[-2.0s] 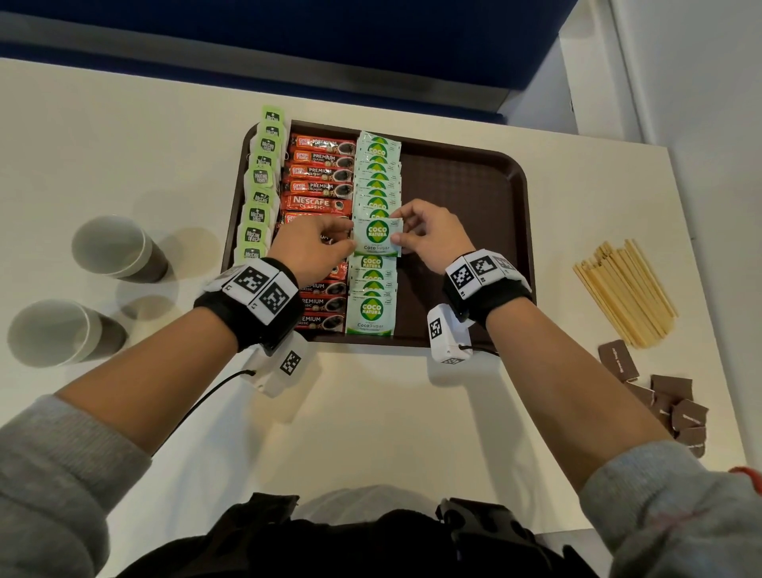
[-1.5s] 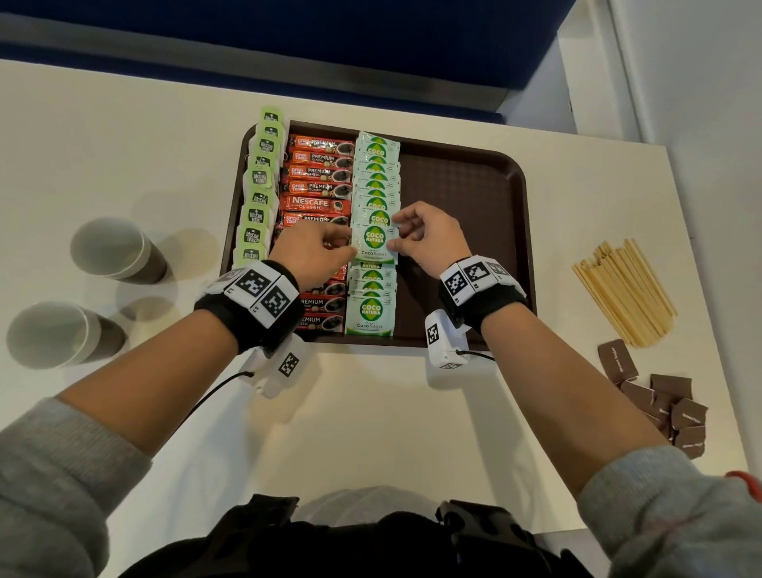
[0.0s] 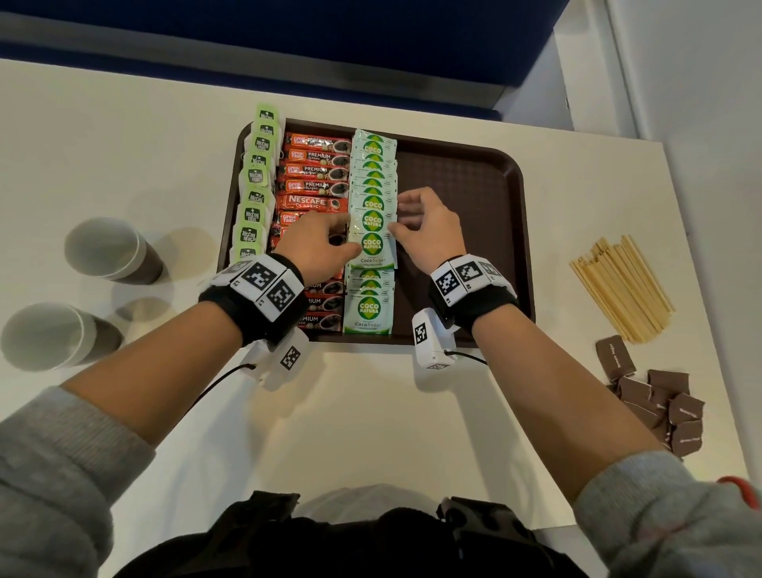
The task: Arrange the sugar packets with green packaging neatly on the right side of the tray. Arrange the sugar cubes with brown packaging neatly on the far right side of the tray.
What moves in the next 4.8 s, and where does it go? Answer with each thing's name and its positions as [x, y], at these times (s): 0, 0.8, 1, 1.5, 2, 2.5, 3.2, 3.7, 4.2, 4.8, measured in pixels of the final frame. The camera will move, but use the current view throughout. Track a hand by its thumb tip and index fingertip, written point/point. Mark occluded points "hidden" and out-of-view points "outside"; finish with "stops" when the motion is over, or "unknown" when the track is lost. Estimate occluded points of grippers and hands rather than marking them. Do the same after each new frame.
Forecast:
bunch of brown sugar packets: [657, 399] [657, 399] [654, 424] [643, 417] [640, 378] [609, 309] [444, 247] [478, 272] [553, 319] [560, 307]
left hand: [360, 241]/[360, 217] [592, 389]/[589, 345] [630, 416]/[620, 362] [636, 401]/[608, 352] [613, 369]/[599, 346] [600, 300]/[574, 279] [430, 242]/[418, 220] [486, 277]/[460, 254] [548, 318]/[532, 296] [554, 300]/[530, 276]
right hand: [390, 222]/[400, 201] [596, 379]/[625, 346] [644, 430]/[700, 382] [622, 420]/[669, 385] [615, 385]/[646, 361] [584, 318]/[605, 285] [422, 265]/[454, 226] [452, 311]/[483, 260] [535, 373]/[560, 299] [563, 368]/[562, 344]

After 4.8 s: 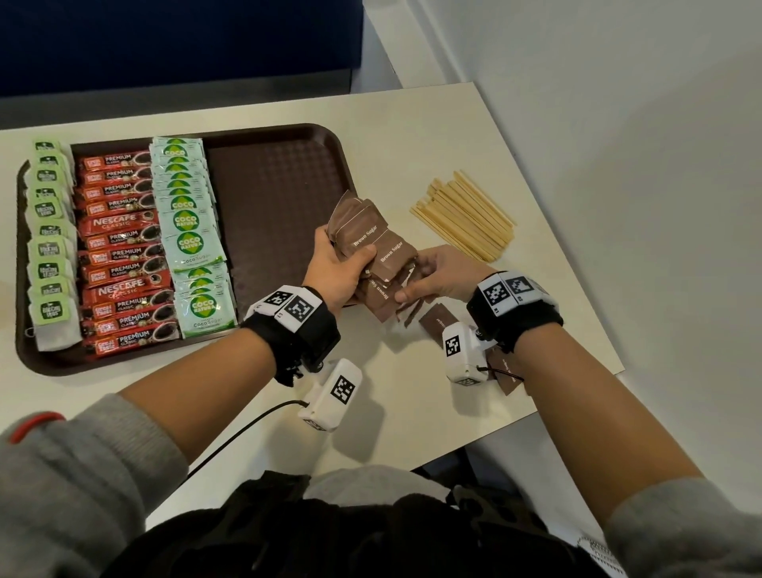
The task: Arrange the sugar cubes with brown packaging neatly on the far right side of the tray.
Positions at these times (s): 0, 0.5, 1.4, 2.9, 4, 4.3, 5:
bunch of brown sugar packets: [370, 247] [358, 236] [252, 199] [153, 164] [148, 170] stops
brown sugar packet: hidden hidden hidden [234, 181] [218, 154] [214, 151] [170, 130]
left hand: [373, 243]/[349, 228] [357, 234]/[333, 222] [261, 201]/[226, 184] [169, 168]/[133, 153] [160, 171]/[127, 160] [156, 169]/[124, 161] [166, 167]/[135, 157]
right hand: [401, 303]/[395, 281] [386, 284]/[378, 255] [306, 218]/[283, 190] [255, 187]/[234, 166] [245, 169]/[241, 154] [237, 168]/[232, 153] [177, 177]/[195, 172]

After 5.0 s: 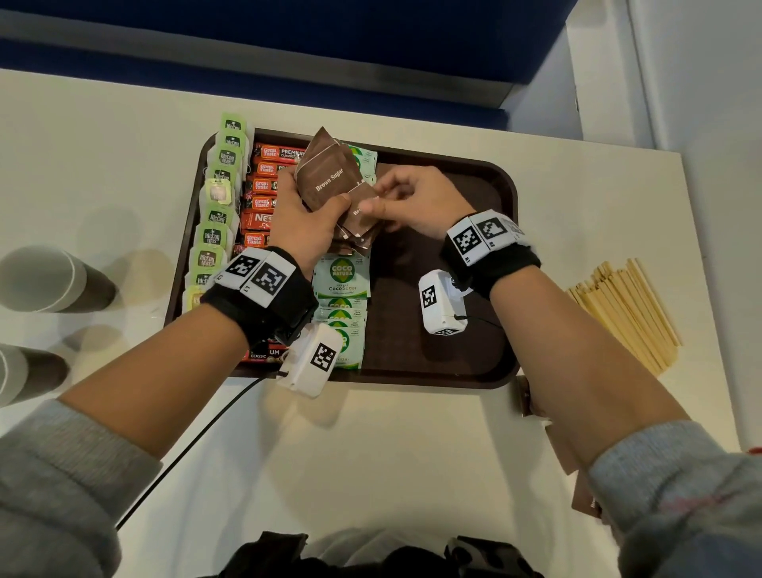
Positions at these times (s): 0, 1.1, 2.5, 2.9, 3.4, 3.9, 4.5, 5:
bunch of brown sugar packets: [335, 191] [337, 195] [349, 201] [360, 221] [346, 214] stops
brown sugar packet: [363, 210] [412, 175] [402, 193] stops
brown sugar packet: hidden hidden hidden [354, 206] [392, 185] [405, 202] [399, 203] [399, 205]
left hand: [353, 194]/[322, 170] [347, 201]/[321, 175] [362, 206]/[338, 177] [378, 220]/[353, 187] [360, 214]/[338, 177] [353, 209]/[332, 175] stops
right hand: [357, 204]/[371, 197] [418, 167]/[420, 175] [396, 164]/[404, 163] [354, 195]/[373, 172] [394, 177]/[397, 159] [411, 197]/[416, 183] [409, 197]/[418, 178] [405, 199]/[416, 183]

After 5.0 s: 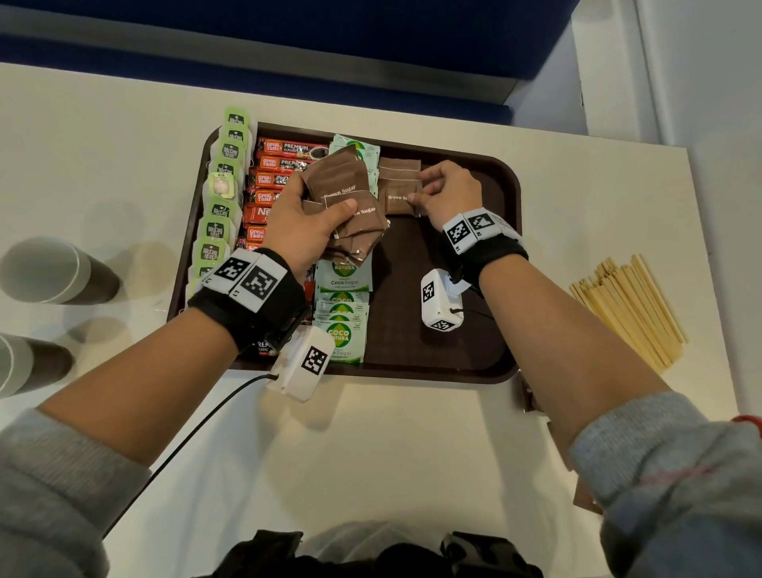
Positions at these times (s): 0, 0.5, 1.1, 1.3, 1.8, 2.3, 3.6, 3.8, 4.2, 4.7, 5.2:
bunch of brown sugar packets: [345, 205] [359, 215] [358, 221] [351, 217] [351, 217] [348, 216] [362, 231] [357, 227] stops
brown sugar packet: hidden [355, 188] [383, 186] [400, 179] [402, 208] [399, 207] [399, 197] stops
brown sugar packet: hidden hidden hidden hidden hidden hidden [376, 206] [392, 202] [409, 226] [400, 225] [400, 225]
left hand: [355, 205]/[334, 171] [376, 212]/[355, 176] [364, 215]/[345, 202] [364, 213]/[342, 197] [364, 210]/[342, 195] [355, 214]/[336, 197] [364, 216]/[355, 208] [360, 216]/[349, 209] [349, 215]/[339, 205] [350, 216]/[342, 206] [353, 218]/[345, 209]
right hand: [408, 194]/[419, 178] [370, 178]/[377, 179] [399, 174]/[394, 169] [419, 168]/[416, 167] [416, 195]/[416, 196] [413, 197]/[418, 194] [385, 188]/[379, 175] [400, 184]/[397, 169] [413, 209]/[413, 198] [405, 207]/[412, 197] [405, 209]/[414, 197]

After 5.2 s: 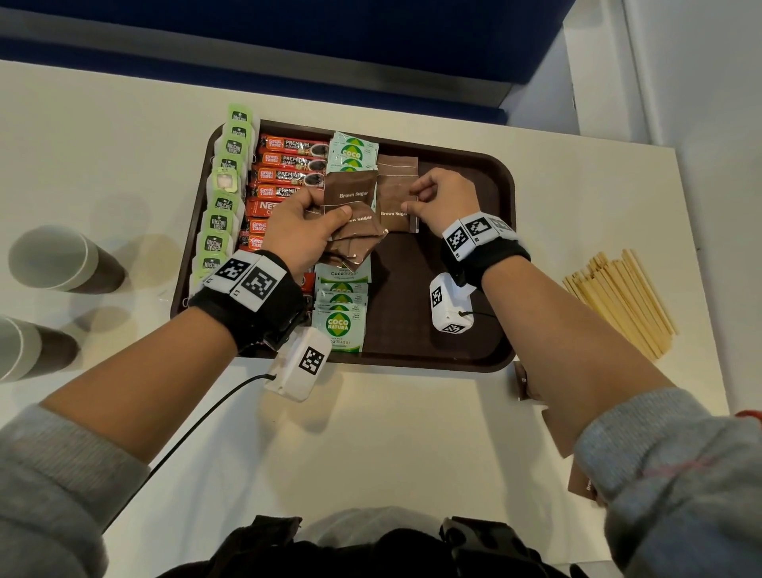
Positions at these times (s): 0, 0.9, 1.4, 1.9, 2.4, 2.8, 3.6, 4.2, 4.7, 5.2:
bunch of brown sugar packets: [351, 218] [359, 238] [354, 235] [354, 235] [356, 238] [357, 243] [347, 237] [348, 239] stops
brown sugar packet: hidden [372, 190] [400, 223] [399, 223] [399, 224] hidden hidden [397, 213] stops
brown sugar packet: hidden hidden hidden hidden hidden [376, 242] [411, 232] [406, 247] [402, 249] [401, 251]
left hand: [352, 210]/[345, 201] [358, 216]/[355, 203] [350, 209]/[348, 199] [350, 209]/[347, 198] [354, 211]/[350, 200] [359, 209]/[352, 199] [360, 227]/[343, 202] [359, 228]/[342, 204] [358, 227]/[341, 204] [363, 231]/[346, 208]
right hand: [403, 204]/[411, 193] [383, 196]/[382, 190] [410, 216]/[413, 219] [409, 219]/[417, 207] [410, 217]/[420, 205] [364, 213]/[376, 222] [414, 223]/[418, 225] [408, 240]/[420, 226] [402, 241]/[418, 225] [402, 236]/[423, 221]

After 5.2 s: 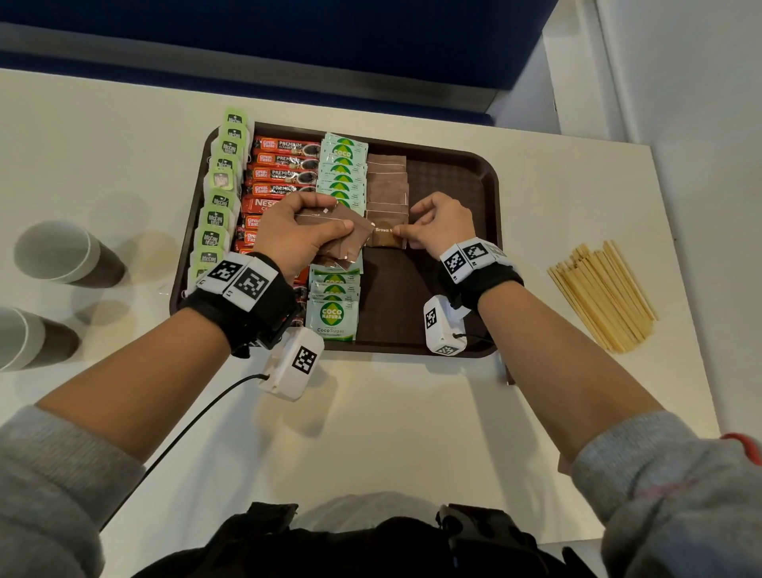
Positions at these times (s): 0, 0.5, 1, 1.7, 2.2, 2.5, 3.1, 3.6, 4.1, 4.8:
bunch of brown sugar packets: [342, 232] [341, 231] [340, 238] [333, 238] [333, 239] [334, 239] [333, 232] [328, 232] [329, 232] [342, 251]
brown sugar packet: hidden [359, 233] [377, 231] [390, 244] [385, 243] [385, 243] [386, 263] stops
brown sugar packet: hidden hidden hidden hidden hidden hidden [355, 230] [377, 226] [393, 247] [370, 225]
left hand: [353, 223]/[337, 200] [359, 228]/[341, 184] [359, 233]/[346, 200] [348, 228]/[333, 197] [348, 229]/[331, 200] [350, 231]/[335, 200] [354, 222]/[336, 190] [345, 226]/[336, 198] [348, 227]/[341, 201] [359, 226]/[350, 222]
right hand: [392, 229]/[411, 216] [359, 220]/[362, 222] [370, 219]/[373, 207] [394, 247]/[407, 239] [389, 245]/[411, 233] [387, 245]/[409, 230] [356, 230]/[367, 234] [387, 227]/[392, 214] [399, 242]/[385, 229] [381, 232]/[384, 216]

